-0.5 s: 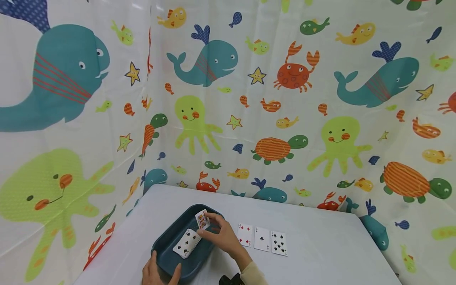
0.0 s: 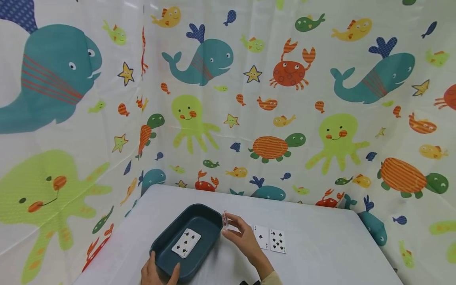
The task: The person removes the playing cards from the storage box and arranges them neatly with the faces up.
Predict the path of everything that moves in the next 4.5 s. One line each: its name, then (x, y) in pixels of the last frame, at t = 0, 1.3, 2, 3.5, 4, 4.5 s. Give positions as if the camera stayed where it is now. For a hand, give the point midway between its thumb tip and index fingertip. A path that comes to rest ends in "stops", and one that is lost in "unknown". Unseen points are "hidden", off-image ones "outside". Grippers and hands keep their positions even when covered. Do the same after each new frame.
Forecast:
king of hearts playing card: (225, 221) (291, 234) (300, 241) (302, 248) stops
right hand: (220, 223) (285, 234) (296, 245) (283, 235) (277, 231) (260, 227)

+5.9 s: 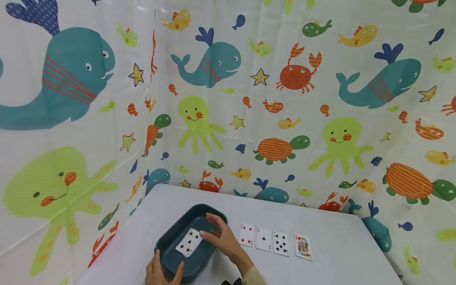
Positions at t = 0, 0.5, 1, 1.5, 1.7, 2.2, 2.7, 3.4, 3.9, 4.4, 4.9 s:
five of spades playing card: (189, 242) (189, 242) (188, 242) (187, 242) (187, 243) (187, 242) (187, 231) (220, 214) (239, 220) (247, 239) (246, 253)
right hand: (200, 224) (185, 230) (182, 241) (184, 245) (184, 246) (184, 245) (183, 236) (216, 217) (237, 223) (243, 240) (244, 256)

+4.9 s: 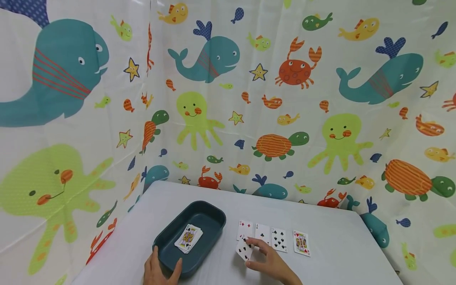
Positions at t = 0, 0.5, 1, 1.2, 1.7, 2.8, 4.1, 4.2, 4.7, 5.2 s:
right hand: (242, 252) (239, 265) (239, 264) (239, 259) (242, 237) (200, 230) (177, 233) (177, 234) (179, 238) (179, 237)

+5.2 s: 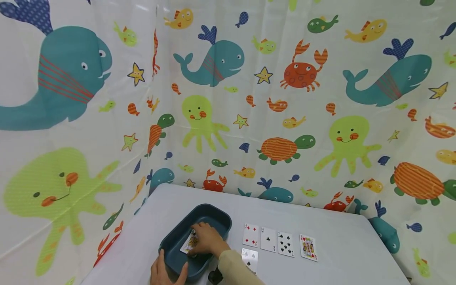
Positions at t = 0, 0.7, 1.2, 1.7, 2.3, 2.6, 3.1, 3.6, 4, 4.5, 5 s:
king of spades playing card: (191, 242) (190, 245) (192, 239) (198, 236) (224, 239) (242, 243) (262, 255) (271, 270) stops
right hand: (185, 243) (184, 247) (183, 239) (188, 235) (212, 237) (229, 241) (248, 255) (257, 273) (258, 276) (257, 265) (254, 245)

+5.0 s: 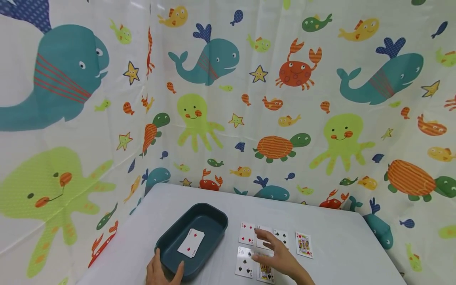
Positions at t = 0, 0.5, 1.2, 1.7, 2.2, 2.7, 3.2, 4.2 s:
right hand: (250, 242) (238, 235) (205, 226) (187, 229) (181, 240) (184, 246) (184, 249) (184, 241)

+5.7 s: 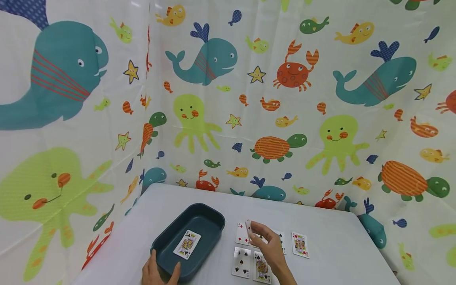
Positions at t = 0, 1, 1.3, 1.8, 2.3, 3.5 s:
two of diamonds playing card: (249, 230) (280, 258) (282, 265) (283, 271) (283, 273) (279, 281)
right hand: (246, 229) (275, 259) (276, 267) (274, 276) (274, 273) (250, 236)

